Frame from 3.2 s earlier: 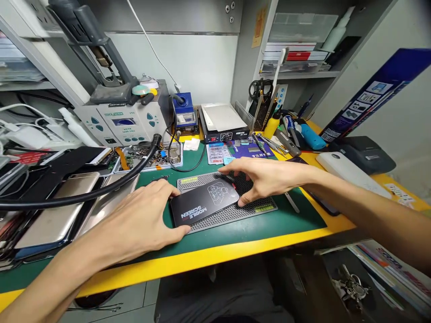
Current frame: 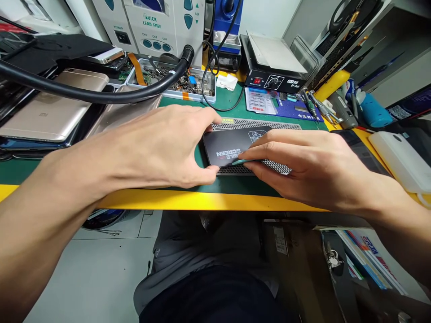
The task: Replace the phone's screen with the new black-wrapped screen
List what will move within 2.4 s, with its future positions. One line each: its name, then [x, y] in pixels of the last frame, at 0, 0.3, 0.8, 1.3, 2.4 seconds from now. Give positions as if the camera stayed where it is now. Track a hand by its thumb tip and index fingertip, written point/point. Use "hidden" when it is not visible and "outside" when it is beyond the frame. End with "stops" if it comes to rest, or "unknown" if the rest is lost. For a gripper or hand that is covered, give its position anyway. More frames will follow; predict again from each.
phone with black-wrapped screen: [236, 144] [235, 145] [243, 144] [242, 140] [250, 146]
teal pry tool: [237, 162] [236, 163] [237, 169] [234, 167] [335, 146]
right hand: [257, 164]/[247, 165] [252, 168]/[247, 165] [259, 180]/[242, 169] [264, 180]/[241, 169] [341, 140]/[329, 150]

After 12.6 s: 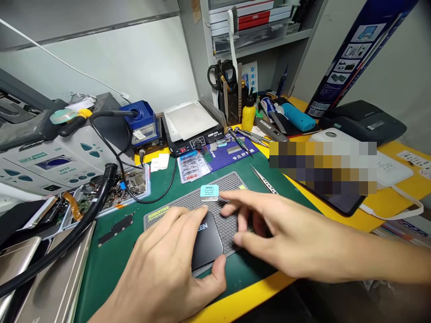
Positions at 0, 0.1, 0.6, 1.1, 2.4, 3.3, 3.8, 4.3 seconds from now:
phone with black-wrapped screen: [205, 244] [204, 245] [203, 249] [205, 247] [205, 245] [185, 250] [168, 254] [163, 251]
left hand: [211, 249]/[210, 213] [210, 248]/[209, 212] [209, 250]/[207, 215] [210, 250]/[209, 214] [212, 248]/[211, 210] [200, 253]/[198, 214] [177, 262]/[179, 212] [175, 261]/[175, 209]
right hand: [235, 235]/[216, 197] [234, 239]/[216, 215] [235, 235]/[215, 229] [230, 219]/[218, 216] [229, 206]/[216, 208] [218, 236]/[199, 208] [193, 241]/[182, 225] [189, 235]/[182, 230]

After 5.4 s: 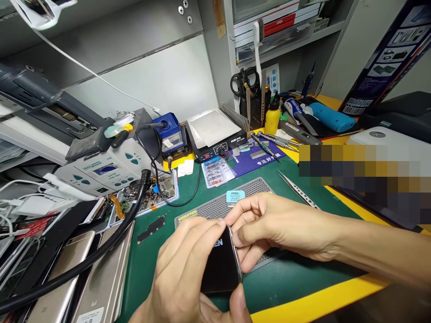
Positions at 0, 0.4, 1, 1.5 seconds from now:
phone with black-wrapped screen: [218, 266] [222, 266] [221, 270] [233, 272]
left hand: [231, 282]/[226, 233] [233, 279]/[228, 230] [225, 279]/[237, 234] [228, 282]/[237, 239]
right hand: [234, 241]/[225, 227] [233, 237]/[227, 237] [231, 238]/[227, 243] [234, 239]/[235, 240]

